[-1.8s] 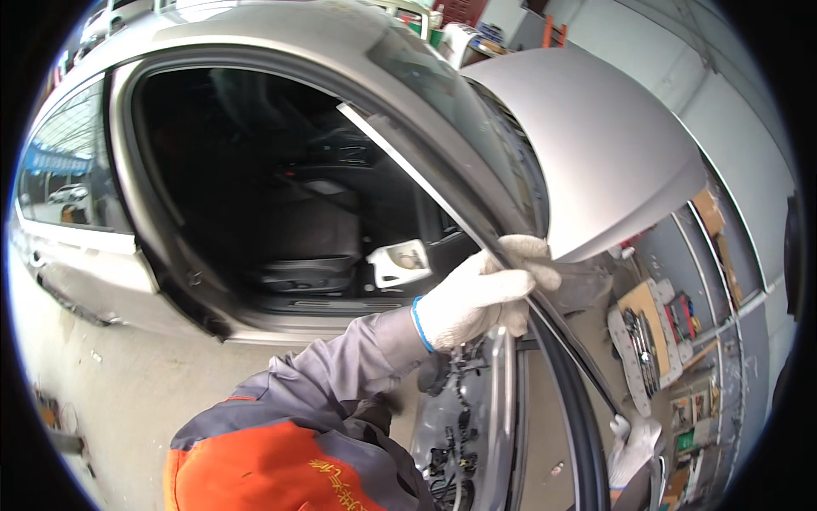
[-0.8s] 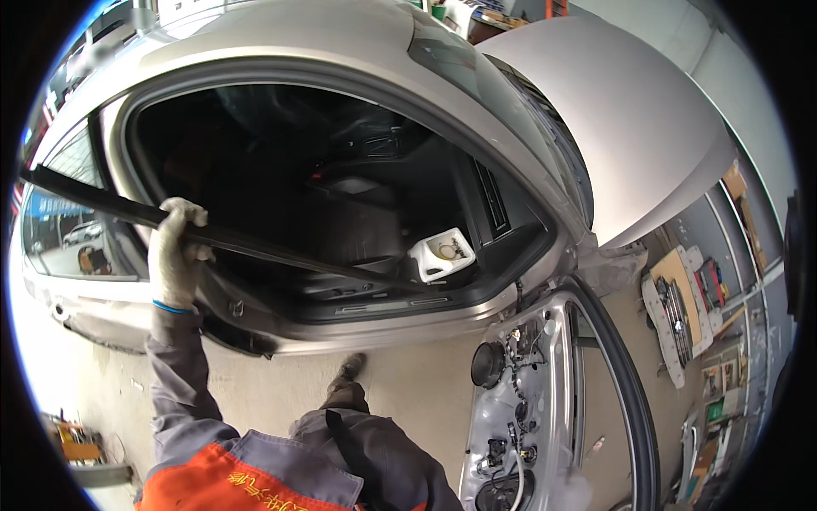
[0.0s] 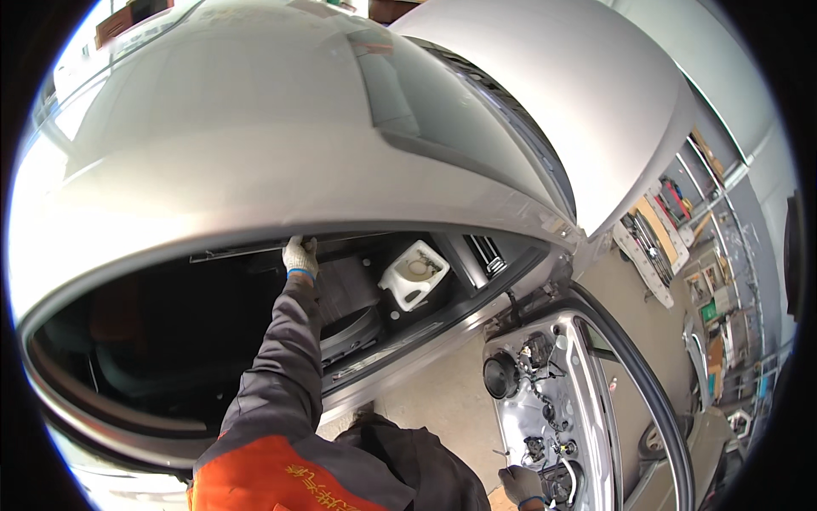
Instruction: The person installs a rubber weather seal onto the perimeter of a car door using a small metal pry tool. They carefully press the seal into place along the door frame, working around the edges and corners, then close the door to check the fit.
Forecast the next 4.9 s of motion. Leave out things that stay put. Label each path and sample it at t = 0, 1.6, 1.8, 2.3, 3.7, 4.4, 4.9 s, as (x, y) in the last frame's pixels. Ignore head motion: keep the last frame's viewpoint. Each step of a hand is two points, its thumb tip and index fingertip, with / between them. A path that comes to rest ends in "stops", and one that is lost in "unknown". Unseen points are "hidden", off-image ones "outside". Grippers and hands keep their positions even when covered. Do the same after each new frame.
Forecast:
long black and chrome window seal strip: (314, 241) hidden (252, 282) (248, 289) hidden hidden hidden
small metal pry tool: (506, 462) (496, 479) (484, 491) (484, 510) outside outside outside
left hand: (294, 231)/(293, 231) (207, 286)/(219, 290) (220, 285)/(225, 289) (361, 398)/(365, 396) (431, 472)/(425, 468) outside outside
right hand: (503, 469)/(505, 472) (491, 485)/(493, 493) (481, 496)/(482, 504) outside outside outside outside

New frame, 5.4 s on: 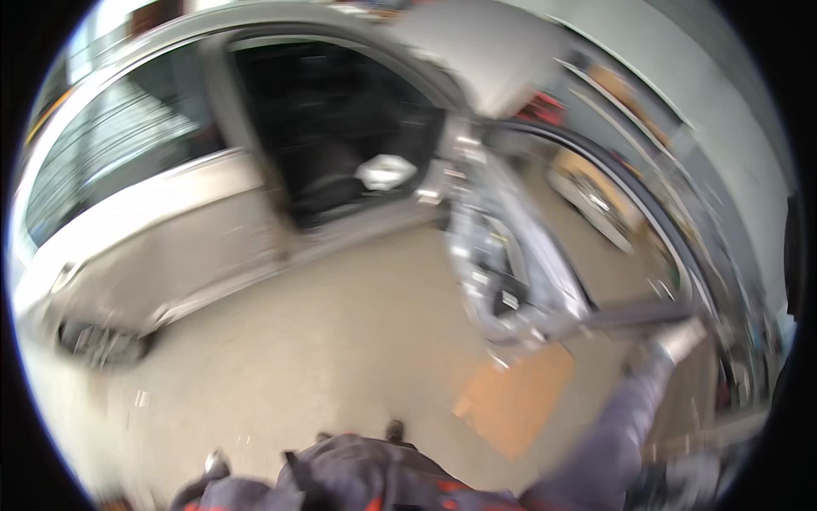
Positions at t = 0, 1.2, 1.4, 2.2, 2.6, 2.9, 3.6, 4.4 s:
small metal pry tool: hidden (284, 507) (274, 488) (241, 405) (259, 429) (216, 390) (217, 328) hidden
silver car front door with stripped inner panel: (543, 243) (451, 211) (425, 200) (383, 162) (367, 140) (365, 130) (357, 132) (357, 132)
left hand: (227, 441)/(228, 446) (286, 503)/(291, 510) (274, 482)/(278, 490) (243, 399)/(250, 412) (258, 421)/(269, 433) (218, 384)/(227, 395) (219, 328)/(216, 338) (251, 437)/(257, 444)
right hand: (700, 307)/(701, 305) (446, 215)/(467, 160) (355, 175)/(380, 122) (256, 116)/(278, 85) (258, 114)/(274, 96) (283, 91)/(302, 85) (323, 241)/(338, 235) (269, 297)/(275, 290)

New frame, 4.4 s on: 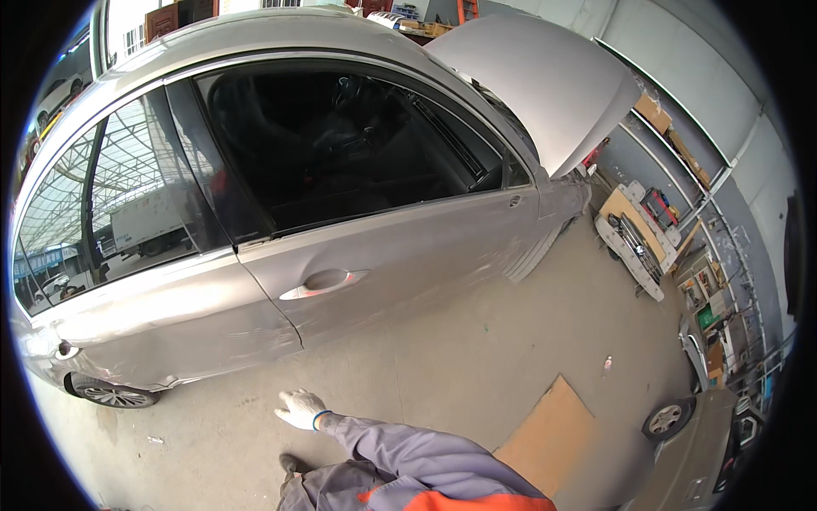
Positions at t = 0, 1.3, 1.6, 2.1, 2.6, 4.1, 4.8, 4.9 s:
small metal pry tool: hidden hidden outside outside (97, 472) hidden hidden hidden
dented silver car rear door with tinted window: (140, 281) (140, 281) (140, 281) (136, 288) (134, 356) (112, 389) (93, 375) (99, 367)
left hand: (265, 510)/outside outside outside (125, 500)/(129, 503) (98, 474)/(101, 477) unknown
right hand: (279, 410)/(286, 396) (87, 377)/(84, 356) (77, 361)/(82, 349) (87, 360)/(91, 356) (110, 444)/(112, 440) (108, 453)/(106, 446) (72, 416)/(65, 397) (82, 405)/(77, 385)

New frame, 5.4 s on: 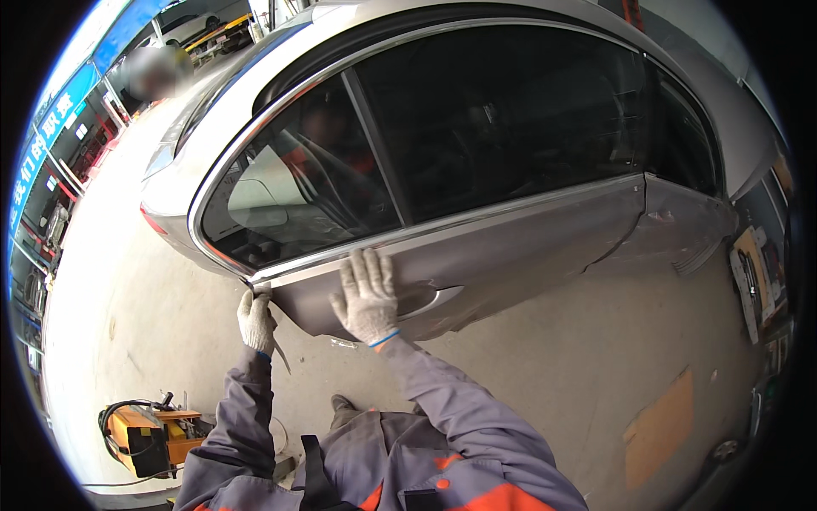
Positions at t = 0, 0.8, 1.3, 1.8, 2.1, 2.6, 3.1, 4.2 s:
small metal pry tool: (274, 340) (271, 341) (265, 341) (270, 343) (292, 346) (308, 351) (308, 327) (375, 221)
dented silver car rear door with tinted window: (453, 233) (449, 230) (460, 225) (455, 224) (432, 232) (437, 224) (435, 209) (451, 151)
left hand: (261, 295)/(266, 292) (258, 297)/(263, 296) (251, 301)/(256, 298) (256, 303)/(261, 300) (285, 314)/(290, 312) (305, 321)/(311, 318) (302, 294)/(308, 293) (377, 213)/(381, 204)
right hand: (338, 292)/(351, 255) (406, 254)/(421, 234) (411, 256)/(413, 236) (483, 198)/(484, 200) (467, 210)/(468, 209) (389, 274)/(402, 240) (380, 296)/(384, 274) (384, 262)/(391, 257)

